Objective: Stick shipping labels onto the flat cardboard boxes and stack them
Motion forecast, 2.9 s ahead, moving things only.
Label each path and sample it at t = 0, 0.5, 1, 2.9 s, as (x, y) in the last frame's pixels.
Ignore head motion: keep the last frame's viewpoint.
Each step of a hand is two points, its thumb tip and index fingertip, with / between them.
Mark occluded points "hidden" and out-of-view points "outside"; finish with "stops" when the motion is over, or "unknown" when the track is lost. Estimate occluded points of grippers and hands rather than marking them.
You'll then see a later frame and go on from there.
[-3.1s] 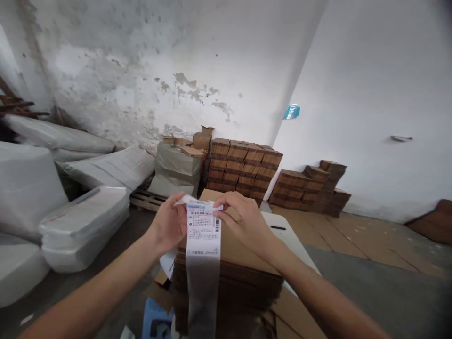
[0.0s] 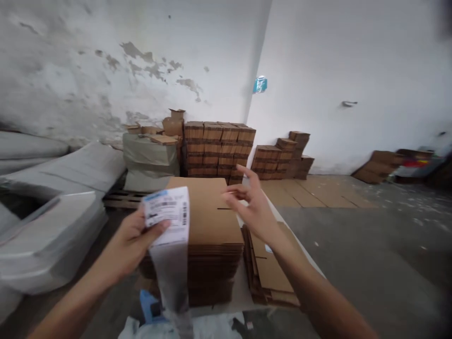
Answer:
strip of shipping labels: (169, 245) (139, 244) (130, 256) (145, 239)
flat cardboard box: (205, 210) (205, 210) (205, 210) (273, 259)
white shipping label: (167, 215) (137, 200) (198, 193) (270, 244)
left hand: (175, 223)/(171, 214) (111, 208)/(123, 201) (137, 215)/(140, 224) (149, 206)/(149, 188)
right hand: (226, 201)/(231, 181) (163, 180)/(161, 185) (197, 200)/(205, 191) (285, 225)/(286, 221)

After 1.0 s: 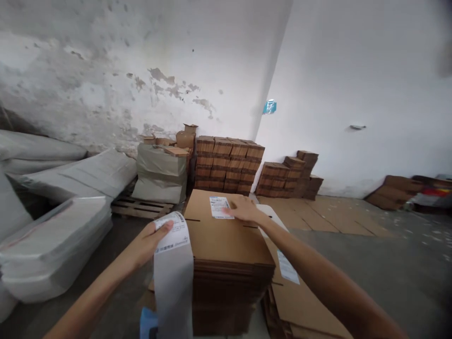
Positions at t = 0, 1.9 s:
strip of shipping labels: (173, 264) (189, 247)
flat cardboard box: (226, 228) (301, 286)
white shipping label: (221, 207) (296, 269)
left hand: (180, 223)/(179, 232) (196, 215)/(190, 198)
right hand: (223, 214)/(228, 206) (313, 249)/(312, 245)

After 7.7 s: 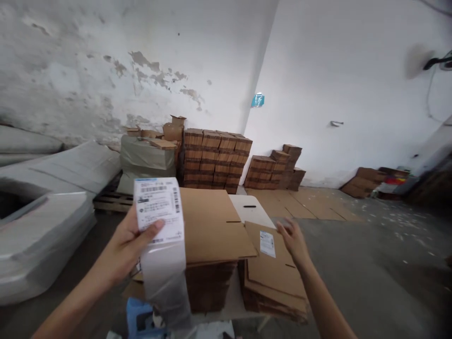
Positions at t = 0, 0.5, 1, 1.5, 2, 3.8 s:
strip of shipping labels: (162, 245) (172, 265) (157, 258) (154, 251) (154, 241) (157, 246)
flat cardboard box: (274, 262) (245, 264) (245, 264) (245, 264) hidden hidden
flat cardboard box: (210, 224) (210, 224) (210, 224) (210, 229) (267, 259) hidden
flat cardboard box: hidden hidden hidden hidden (203, 227) (264, 262)
white shipping label: (159, 211) (152, 233) (200, 205) (210, 203) (210, 203) hidden
white shipping label: hidden hidden hidden hidden (156, 215) (260, 250)
left hand: (166, 221)/(163, 200) (156, 219)/(168, 221) (150, 221)/(154, 226) (158, 217)/(168, 224) (161, 212)/(167, 203) (159, 215)/(156, 199)
right hand: (275, 225)/(280, 222) (180, 240)/(175, 236) (198, 202)/(202, 188) (238, 211)/(235, 214) (263, 216)/(265, 214) (259, 215)/(261, 211)

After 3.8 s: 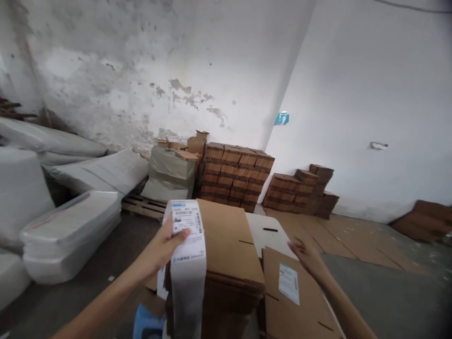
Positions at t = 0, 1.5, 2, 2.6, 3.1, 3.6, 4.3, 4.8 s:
strip of shipping labels: (188, 256) hidden (186, 252) (171, 256) (173, 258) (192, 245) (169, 255) (173, 271)
flat cardboard box: (295, 299) (292, 317) hidden hidden hidden hidden hidden hidden
flat cardboard box: (226, 240) (240, 244) (267, 280) (267, 280) (267, 280) hidden hidden hidden
flat cardboard box: hidden hidden (219, 247) (219, 247) (219, 247) (290, 283) (260, 305) (260, 305)
white shipping label: (188, 231) (272, 268) (272, 268) (272, 268) (272, 268) hidden hidden hidden
white shipping label: hidden hidden (188, 225) (183, 214) (219, 223) (268, 285) stops
white shipping label: hidden hidden hidden hidden hidden (190, 222) (206, 196) (219, 227)
right hand: (288, 242)/(290, 237) (281, 244)/(277, 246) (253, 234)/(253, 219) (215, 204)/(213, 207) (226, 232)/(235, 226) (306, 249)/(309, 248) (217, 192)/(217, 194) (231, 232)/(237, 230)

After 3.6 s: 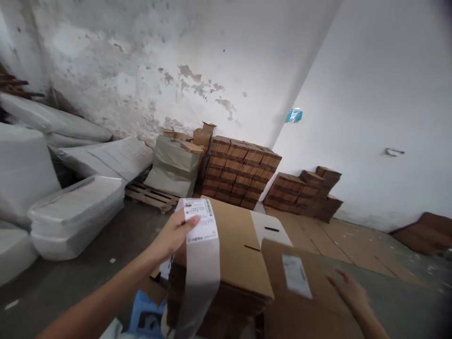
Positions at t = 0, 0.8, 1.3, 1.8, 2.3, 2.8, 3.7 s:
strip of shipping labels: (202, 245) (175, 251) (180, 269) (199, 247) (188, 264) (179, 256) (177, 263)
flat cardboard box: (300, 292) (277, 319) (277, 319) hidden hidden hidden hidden
flat cardboard box: (237, 245) (237, 245) (234, 248) (235, 272) (238, 338) hidden hidden
white shipping label: (200, 219) (219, 193) (226, 225) (226, 225) hidden hidden hidden
white shipping label: hidden hidden hidden (196, 220) (185, 227) (224, 222) (283, 279)
white shipping label: hidden hidden hidden hidden hidden (179, 231) (215, 238)
left hand: (203, 218)/(205, 211) (154, 211)/(164, 209) (193, 230)/(189, 241) (201, 220)/(203, 207) (182, 214)/(189, 215) (183, 223)/(184, 233) (191, 230)/(185, 242)
right hand: (318, 257)/(319, 256) (231, 190)/(231, 192) (240, 232)/(244, 230) unknown

